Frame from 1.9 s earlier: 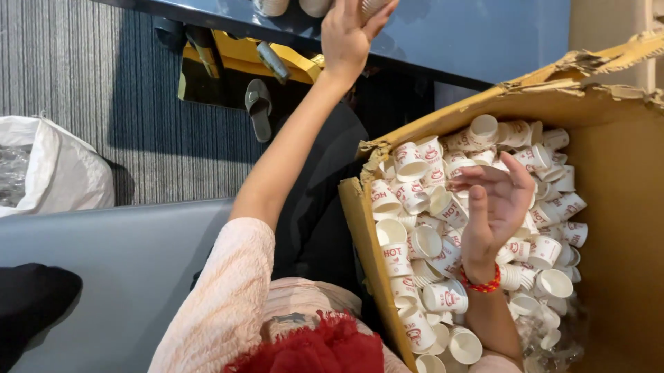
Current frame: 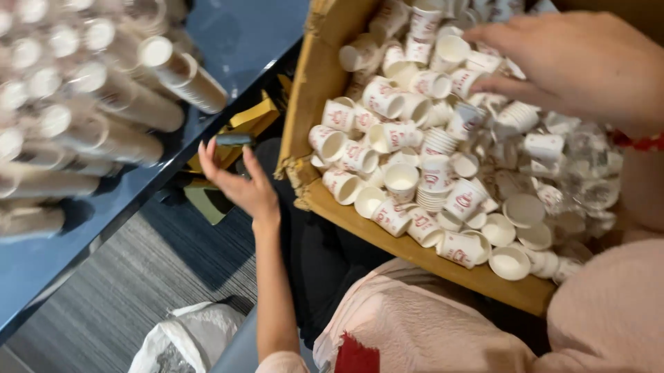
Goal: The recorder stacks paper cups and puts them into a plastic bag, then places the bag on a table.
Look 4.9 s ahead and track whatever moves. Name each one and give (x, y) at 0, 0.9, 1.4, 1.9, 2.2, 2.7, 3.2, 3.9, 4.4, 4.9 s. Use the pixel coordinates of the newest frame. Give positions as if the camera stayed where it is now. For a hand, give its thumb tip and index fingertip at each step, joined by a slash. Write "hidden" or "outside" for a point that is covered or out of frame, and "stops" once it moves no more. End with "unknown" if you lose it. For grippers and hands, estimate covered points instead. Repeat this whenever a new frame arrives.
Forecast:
stack of white paper cups: (187, 78) (187, 78) (187, 78) (187, 78) (187, 78) (187, 78) (187, 78) (187, 78) (220, 115) (266, 209)
clear printed plastic bag: hidden hidden hidden (352, 175) (279, 227) (218, 34) (140, 76) (165, 81) (218, 100) (297, 227)
left hand: (246, 148)/(199, 146) (242, 254)/(244, 233) (189, 306)/(190, 273) (246, 244)/(230, 196) (210, 188)/(234, 158) (176, 127)/(184, 113) (172, 123)/(176, 124) (184, 122)/(184, 123) (215, 142)/(216, 144) (243, 166)/(222, 169)
right hand: (477, 88)/(476, 35) (563, 113)/(557, 81) (437, 93)/(422, 75) (398, 107)/(391, 115) (229, 153)/(236, 159) (173, 62)/(181, 62) (171, 66)/(177, 73) (194, 74)/(190, 79) (230, 105)/(226, 111) (238, 140)/(244, 148)

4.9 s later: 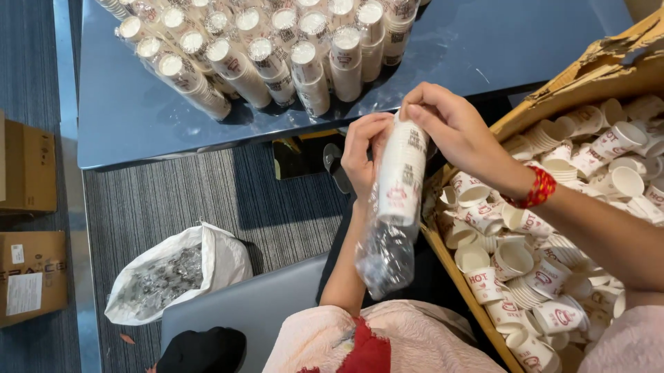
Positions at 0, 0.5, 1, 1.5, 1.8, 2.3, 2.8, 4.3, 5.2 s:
stack of white paper cups: (402, 171) (396, 235) (394, 243) (406, 267) (347, 237) (351, 239) (379, 242) (223, 80) (225, 72)
clear printed plastic bag: (395, 202) (392, 230) (395, 230) (399, 261) (340, 231) (350, 233) (381, 239) (223, 80) (225, 72)
left hand: (396, 132)/(382, 122) (385, 205)/(386, 204) (412, 264)/(375, 192) (408, 232)/(400, 208) (315, 217)/(313, 215) (294, 233)/(324, 221) (367, 242)/(354, 205) (272, 88)/(182, 93) (302, 107)/(229, 104)
right hand: (411, 112)/(407, 120) (405, 258)/(411, 215) (414, 252)/(407, 241) (405, 240)/(398, 214) (381, 280)/(354, 238) (376, 284)/(361, 250) (394, 270)/(381, 250) (385, 285)/(372, 236) (394, 272)/(391, 217)

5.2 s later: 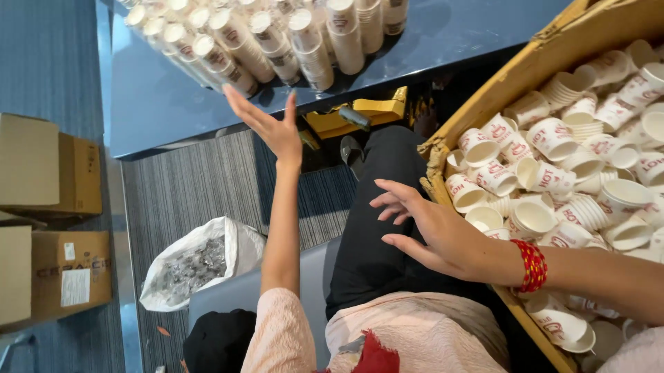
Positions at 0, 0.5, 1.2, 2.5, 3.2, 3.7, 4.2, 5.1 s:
stack of white paper cups: hidden hidden hidden hidden (519, 191) (493, 183) (486, 198) (485, 185)
left hand: (298, 91)/(226, 91) (374, 80)/(386, 44) (380, 89)/(395, 52) (519, 214)/(543, 185) (527, 194)/(532, 180) (491, 174)/(496, 166) (476, 195)/(498, 171) (496, 194)/(475, 164)
right hand: (388, 241)/(380, 183) (429, 252)/(427, 196) (435, 259)/(424, 210) outside/(536, 356) outside (518, 219)/(501, 200) (484, 211)/(497, 179) (493, 209)/(500, 171)

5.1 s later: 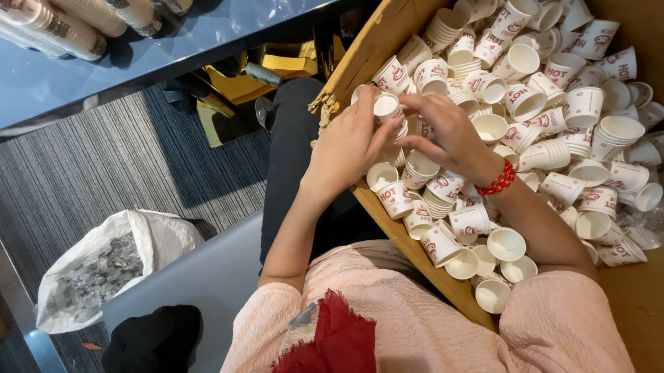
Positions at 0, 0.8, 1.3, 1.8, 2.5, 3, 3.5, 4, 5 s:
stack of white paper cups: (389, 114) (417, 134) (413, 132) (410, 136) (417, 149) (414, 126) (415, 120) (430, 109) (417, 117)
short stack of paper cups: hidden (474, 88) (474, 88) (451, 123) hidden hidden hidden hidden hidden
short stack of paper cups: (504, 31) (504, 31) (504, 31) (504, 31) (504, 31) (504, 31) (504, 31) (504, 31) (500, 49)
left hand: (399, 121)/(377, 95) (418, 158)/(420, 105) (404, 153)/(420, 104) (399, 151)/(425, 81) (425, 169)/(430, 115) (422, 157)/(418, 100) (408, 153)/(404, 73) (419, 148)/(441, 85) (414, 149)/(423, 79)
right hand: (401, 137)/(400, 98) (429, 115)/(432, 109) (476, 118)/(472, 81) (454, 125)/(459, 109) (441, 90)/(445, 59) (449, 59)/(444, 33) (436, 131)/(423, 100) (543, 57)/(552, 27) (495, 58)/(515, 52)

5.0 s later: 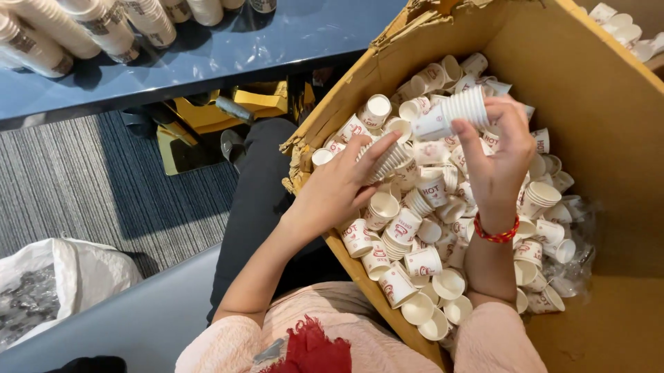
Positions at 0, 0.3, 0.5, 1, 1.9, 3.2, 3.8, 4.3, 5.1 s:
stack of white paper cups: (384, 161) (380, 162) (385, 175) (386, 189) (338, 135) (318, 133) (322, 141) (319, 135) (315, 135)
short stack of paper cups: (452, 114) (421, 134) (399, 163) hidden hidden hidden hidden hidden hidden
left hand: (378, 189)/(393, 129) (380, 189)/(384, 123) (379, 209)/(396, 140) (376, 214)/(412, 151) (284, 128)/(326, 100) (279, 121)/(322, 122) (291, 122)/(313, 115) (294, 126)/(304, 111) (295, 123)/(304, 106)
right hand: (450, 122)/(465, 119) (432, 143)/(428, 139) (410, 180)/(404, 162) (452, 139)/(454, 116) (356, 189)/(372, 144) (359, 175)/(371, 179) (349, 194)/(356, 197) (364, 174)/(373, 180) (353, 180)/(365, 183)

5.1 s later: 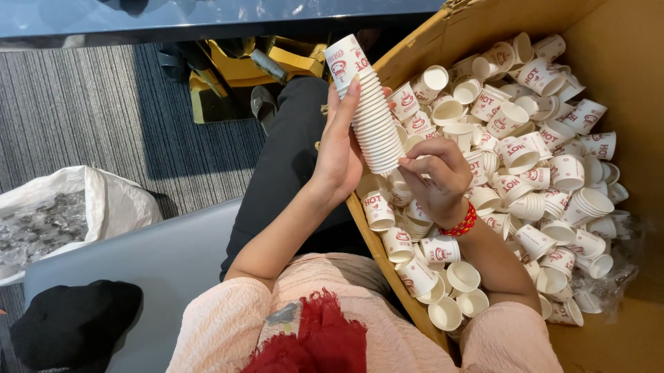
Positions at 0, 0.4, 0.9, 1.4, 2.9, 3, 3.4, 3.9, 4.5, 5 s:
stack of white paper cups: (364, 106) (365, 105) (371, 103) (372, 106) outside outside outside stops
clear printed plastic bag: hidden hidden hidden hidden hidden hidden hidden (624, 264) (654, 116) (368, 111)
left hand: (350, 87)/(360, 72) (353, 87)/(361, 71) (357, 85)/(364, 72) (367, 86)/(367, 71) outside outside (311, 62)/(275, 26) (340, 167)/(339, 156) (347, 156)/(354, 147) (305, 105)/(311, 103)
right hand: (397, 159)/(409, 164) (399, 156)/(410, 158) (406, 148)/(418, 145) (402, 147)/(409, 142) (418, 168)/(417, 152) (419, 167)/(416, 151) (513, 156)/(504, 147) (635, 235)/(647, 243) outside (403, 134)/(381, 117)

